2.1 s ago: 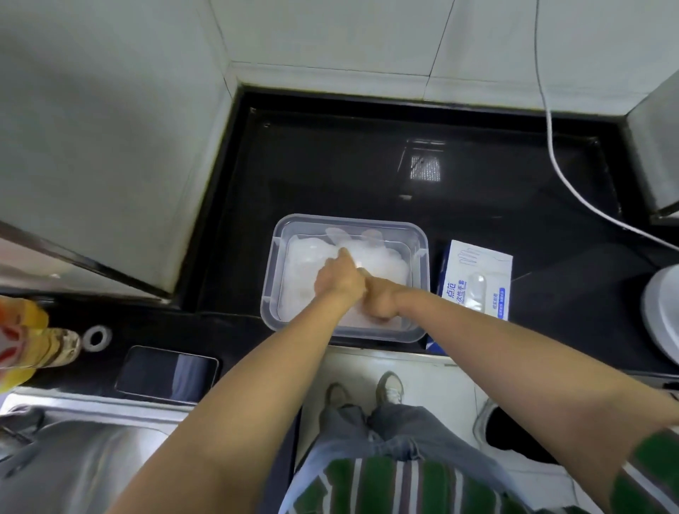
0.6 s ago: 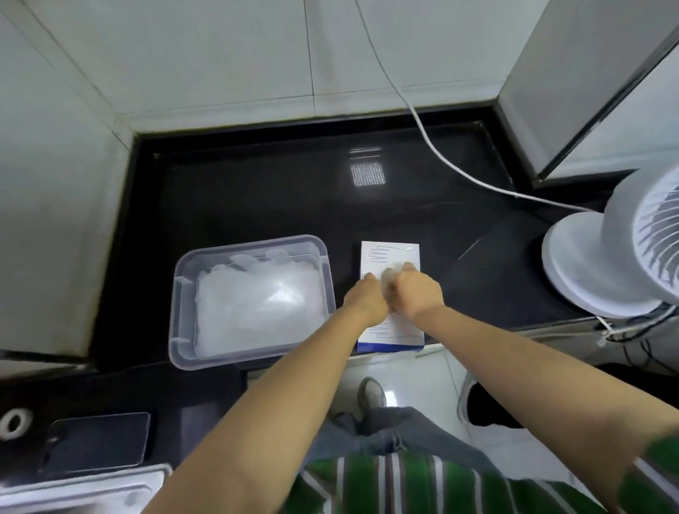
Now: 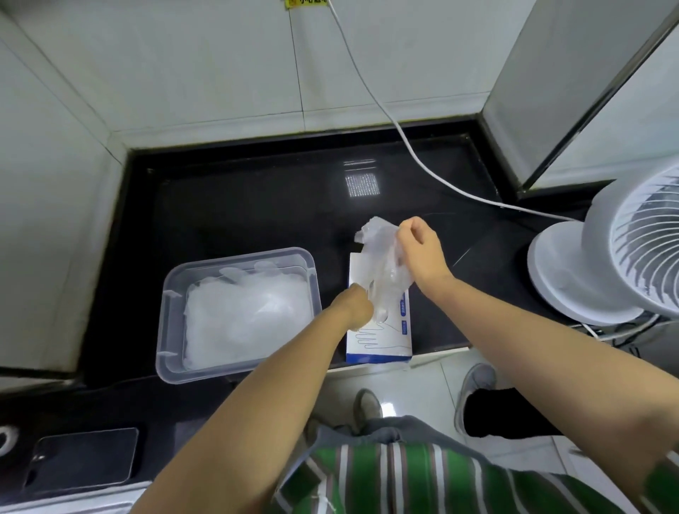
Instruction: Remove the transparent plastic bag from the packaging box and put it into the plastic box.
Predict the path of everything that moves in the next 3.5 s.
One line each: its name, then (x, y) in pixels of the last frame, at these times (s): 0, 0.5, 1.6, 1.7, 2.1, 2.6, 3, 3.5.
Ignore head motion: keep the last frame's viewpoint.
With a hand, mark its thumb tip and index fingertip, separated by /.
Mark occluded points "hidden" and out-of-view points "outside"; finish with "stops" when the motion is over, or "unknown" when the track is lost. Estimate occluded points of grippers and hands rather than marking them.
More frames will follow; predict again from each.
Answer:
transparent plastic glove: (382, 260) (377, 266) (240, 283) (238, 288) (238, 299) (250, 311) (257, 309) (259, 313)
left hand: (361, 308)/(357, 303) (375, 241)/(367, 253) (249, 279)/(250, 284) (232, 281)/(237, 278) (212, 284)/(202, 273) (207, 294)/(210, 278) (264, 328)/(248, 294) (257, 312)/(252, 291)
right hand: (401, 231)/(401, 240) (393, 245)/(400, 250) (239, 276)/(240, 284) (244, 270)/(250, 279) (248, 267)/(261, 251) (273, 286)/(275, 275) (277, 292)/(267, 272) (283, 331)/(267, 298)

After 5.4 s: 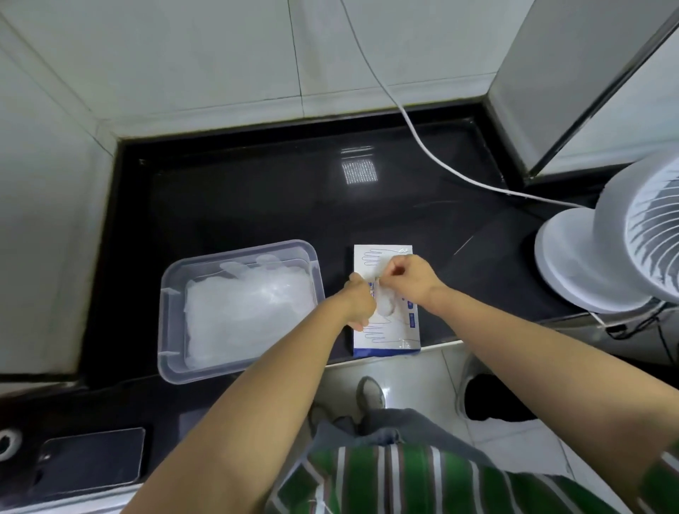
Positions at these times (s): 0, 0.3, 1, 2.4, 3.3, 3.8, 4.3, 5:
transparent plastic glove: (379, 282) (383, 278) (403, 276) (386, 266) (340, 257) (271, 294) (258, 303) (265, 309)
left hand: (376, 313)/(364, 329) (366, 297)/(354, 279) (383, 296)/(378, 277) (350, 246)/(361, 254) (316, 244)/(329, 257) (251, 287)/(249, 276) (235, 318)/(242, 298) (249, 304)/(250, 303)
right hand: (386, 280)/(386, 282) (391, 274)/(390, 275) (389, 262)/(408, 263) (412, 263)/(407, 260) (386, 193)/(344, 225) (288, 252)/(281, 252) (285, 295)/(268, 300) (288, 323)/(269, 301)

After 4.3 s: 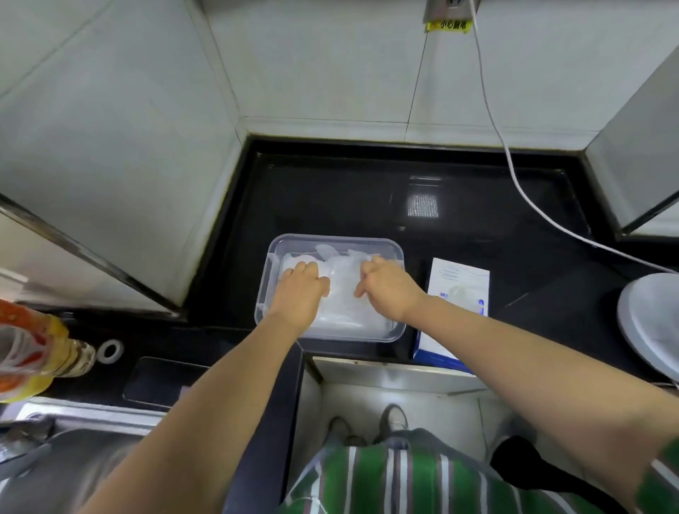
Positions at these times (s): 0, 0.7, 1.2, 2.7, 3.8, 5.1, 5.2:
transparent plastic glove: hidden hidden hidden (450, 239) (374, 257) (352, 280) (356, 286)
left hand: (319, 294)/(327, 279) (333, 286)/(332, 286) (320, 318)/(311, 281) (404, 233)/(410, 268) (318, 244)/(305, 232) (356, 273)/(346, 263) (358, 294)/(340, 274)
right hand: (368, 284)/(350, 286) (360, 313)/(344, 291) (366, 320)/(351, 278) (446, 264)/(440, 250) (409, 253)/(412, 252) (381, 267)/(376, 275) (379, 270)/(376, 265)

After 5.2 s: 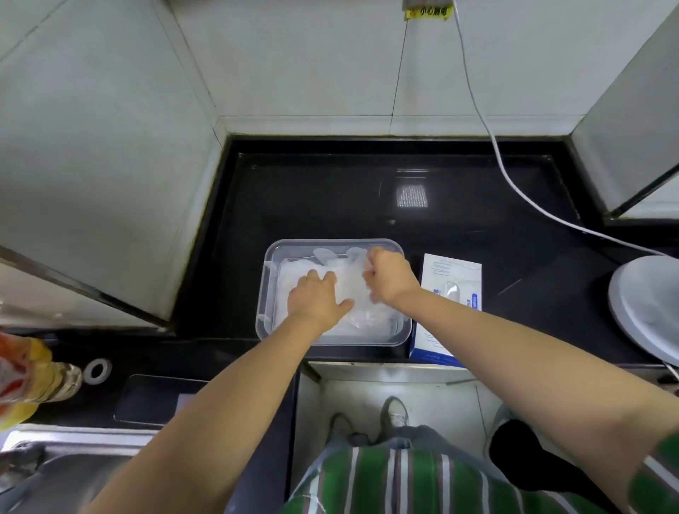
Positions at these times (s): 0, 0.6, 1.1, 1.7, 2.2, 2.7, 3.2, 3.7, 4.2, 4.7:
transparent plastic glove: hidden hidden hidden hidden hidden (447, 294) (459, 276) (468, 278) (449, 268) (381, 253)
left hand: (351, 296)/(331, 276) (332, 329)/(319, 285) (324, 308)/(316, 284) (317, 310)/(314, 292) (412, 278)/(391, 265) (412, 273)/(391, 255) (442, 286)/(436, 271) (462, 280)/(454, 274) (443, 246)/(433, 235) (356, 241)/(361, 241)
right hand: (371, 270)/(368, 265) (361, 325)/(352, 282) (365, 330)/(350, 281) (350, 310)/(350, 291) (454, 313)/(455, 311) (451, 308)/(449, 305) (470, 263)/(472, 271) (479, 248)/(475, 248) (462, 245)/(458, 241) (399, 242)/(397, 235)

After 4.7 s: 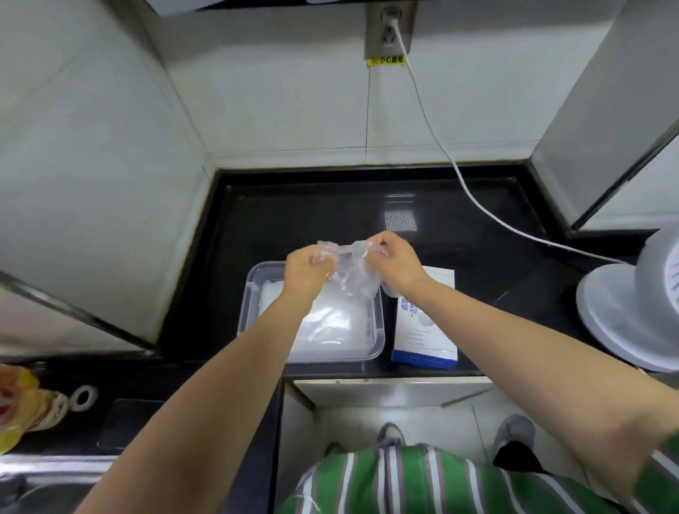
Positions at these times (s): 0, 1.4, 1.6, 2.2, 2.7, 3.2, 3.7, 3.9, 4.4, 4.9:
transparent plastic glove: (353, 269) (335, 323) (329, 314) (311, 292) (318, 309) (315, 315) (317, 319) hidden hidden hidden
left hand: (330, 259)/(335, 259) (334, 303)/(329, 269) (321, 289)/(317, 280) (272, 263)/(273, 265) (290, 282)/(284, 280) (286, 297)/(292, 273) (302, 336)/(292, 294) (309, 347)/(295, 303) (341, 280)/(336, 292) (385, 293)/(367, 290)
right hand: (369, 258)/(366, 252) (309, 275)/(315, 264) (319, 266)/(327, 275) (344, 260)/(342, 270) (344, 265)/(341, 246) (332, 341)/(325, 302) (343, 351)/(328, 297) (343, 354)/(326, 298) (364, 256)/(364, 263) (428, 312)/(426, 302)

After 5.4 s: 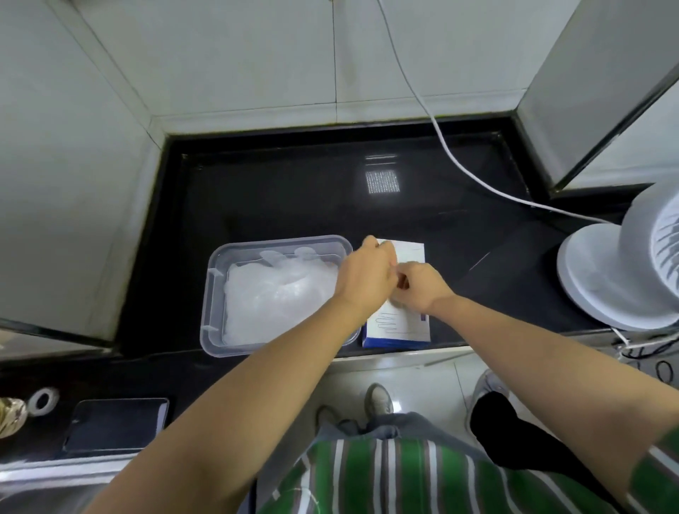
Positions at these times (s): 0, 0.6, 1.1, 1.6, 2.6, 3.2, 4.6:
white and blue glove box: (397, 294) (399, 304) (404, 307) (402, 307) (402, 301) stops
transparent plastic glove: hidden (411, 272) (398, 235) (390, 255) (304, 270) (279, 257) (288, 280)
left hand: (391, 264)/(389, 252) (389, 300)/(385, 269) (426, 267)/(407, 257) (375, 227)/(382, 229) (282, 244)/(295, 229) (281, 254)/(278, 246) (261, 273)/(260, 253)
right hand: (394, 290)/(397, 291) (430, 256)/(423, 260) (407, 253)/(403, 263) (387, 305)/(392, 282) (329, 271)/(326, 271) (302, 247)/(302, 256) (300, 319)/(291, 302)

